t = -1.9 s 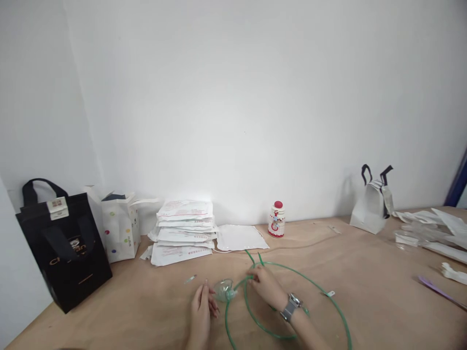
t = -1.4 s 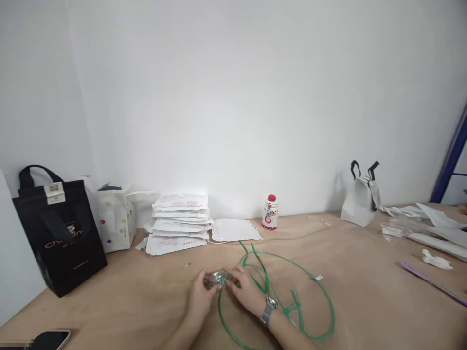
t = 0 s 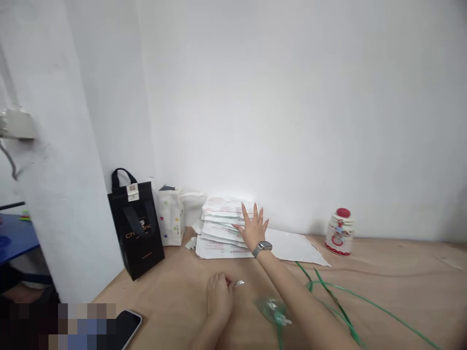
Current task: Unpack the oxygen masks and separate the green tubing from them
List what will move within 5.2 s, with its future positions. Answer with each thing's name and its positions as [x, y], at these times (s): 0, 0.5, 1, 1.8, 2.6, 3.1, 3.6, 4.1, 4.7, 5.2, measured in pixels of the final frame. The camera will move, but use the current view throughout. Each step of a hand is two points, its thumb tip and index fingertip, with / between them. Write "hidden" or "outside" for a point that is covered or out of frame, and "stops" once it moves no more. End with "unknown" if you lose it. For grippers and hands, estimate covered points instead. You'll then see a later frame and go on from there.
clear oxygen mask: [273, 310] [273, 310] [272, 309] [271, 307] [282, 306] [298, 315] [297, 314] [294, 311] stops
metal nose clip strip: [239, 284] [238, 281] [295, 305] [326, 311] [296, 323] [305, 321] [301, 322] stops
left hand: [232, 281]/[231, 283] [230, 280]/[232, 283] [286, 304]/[284, 312] [280, 307]/[269, 295] [282, 298]/[281, 298] [297, 316]/[302, 313] [295, 314]/[299, 307] stops
right hand: [235, 223]/[242, 205] [232, 227]/[231, 211] [303, 306]/[291, 288] [331, 311]/[325, 307] [315, 331]/[310, 337] [316, 323]/[314, 333] [306, 322]/[316, 341] [307, 324]/[317, 344] [306, 326]/[315, 345] [306, 323]/[315, 341]

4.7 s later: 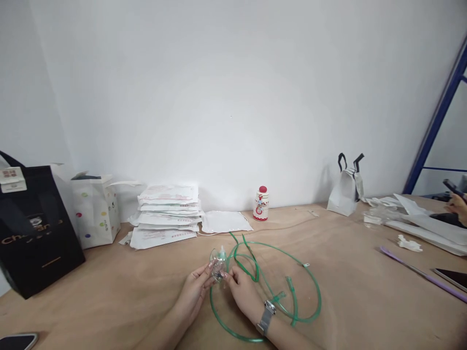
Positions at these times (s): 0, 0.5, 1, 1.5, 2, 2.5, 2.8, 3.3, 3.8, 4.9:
left hand: [214, 264]/[220, 260] [213, 263]/[219, 260] [214, 263]/[220, 261] [216, 266]/[222, 263] [218, 274]/[218, 265] [213, 270]/[212, 261] [211, 267]/[210, 264] [219, 273]/[217, 270] [216, 271]/[215, 267] [217, 273]/[215, 266]
right hand: [225, 272]/[230, 282] [226, 270]/[230, 280] [224, 270]/[229, 279] [226, 271]/[230, 280] [221, 273]/[225, 278] [220, 276]/[219, 267] [229, 263]/[227, 265] [226, 264]/[224, 271] [229, 261]/[226, 268] [226, 267]/[222, 276]

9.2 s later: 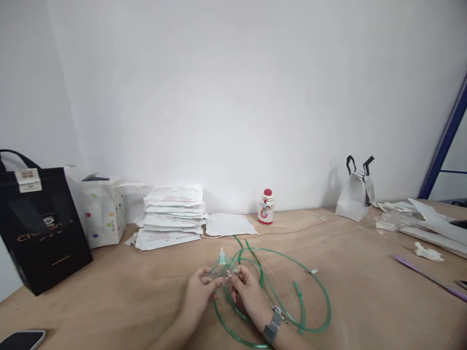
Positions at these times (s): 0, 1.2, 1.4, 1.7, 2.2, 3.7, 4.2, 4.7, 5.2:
clear oxygen mask: [223, 272] [223, 271] [224, 273] [226, 276] [224, 274] [223, 271] [223, 261] [223, 261] [226, 264]
metal nose clip strip: [226, 278] [224, 280] [225, 283] [227, 288] [224, 282] [226, 277] [225, 268] [225, 268] [229, 272]
left hand: [228, 279]/[218, 276] [223, 277]/[219, 272] [224, 279]/[220, 274] [227, 283]/[223, 278] [222, 278]/[221, 275] [222, 278]/[221, 275] [223, 266]/[220, 263] [224, 264]/[219, 266] [226, 268]/[224, 270]
right hand: [229, 271]/[233, 278] [226, 277]/[234, 279] [225, 282]/[231, 284] [226, 286]/[232, 291] [227, 280]/[228, 284] [233, 267]/[233, 281] [233, 263]/[233, 275] [231, 269]/[232, 275] [230, 273]/[234, 276]

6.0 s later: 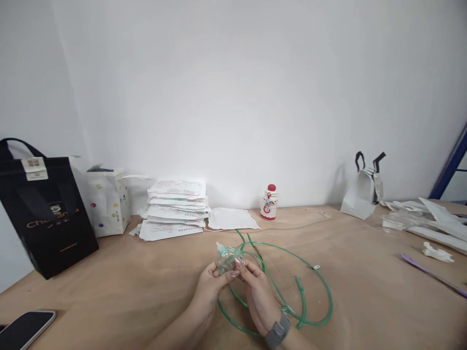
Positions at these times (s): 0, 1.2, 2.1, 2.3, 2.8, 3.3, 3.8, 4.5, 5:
clear oxygen mask: [228, 261] [222, 283] [226, 288] [226, 288] [230, 291] [234, 290] [230, 287] [231, 291] [236, 294]
metal nose clip strip: hidden [227, 273] [230, 273] [230, 273] [231, 277] [233, 276] [232, 274] [233, 283] [238, 286]
left hand: [239, 271]/[235, 262] [229, 263]/[225, 272] [234, 266]/[234, 282] [234, 266]/[232, 281] [231, 263]/[236, 276] [231, 266]/[236, 274] [231, 266]/[230, 279] [234, 274]/[230, 290] [237, 276]/[231, 290]
right hand: [237, 262]/[233, 264] [228, 273]/[228, 278] [231, 273]/[238, 281] [231, 274]/[236, 283] [233, 268]/[235, 281] [235, 268]/[240, 279] [233, 274]/[233, 278] [230, 291]/[233, 287] [233, 293]/[242, 291]

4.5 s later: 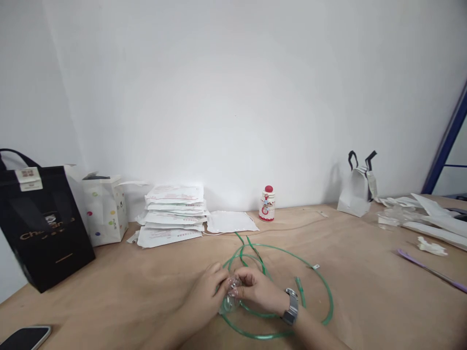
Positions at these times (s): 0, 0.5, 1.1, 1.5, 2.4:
clear oxygen mask: [231, 296] [236, 299] [231, 283] [231, 284] [234, 281]
metal nose clip strip: [233, 287] [238, 290] [231, 270] stops
left hand: [234, 277]/[230, 294] [237, 280]/[231, 295] [228, 265]/[230, 280] [230, 266]/[231, 280] [228, 267]/[231, 273]
right hand: [230, 295]/[233, 291] [232, 298]/[242, 295] [234, 270]/[235, 278] [233, 272]/[234, 280] [241, 262]/[240, 270]

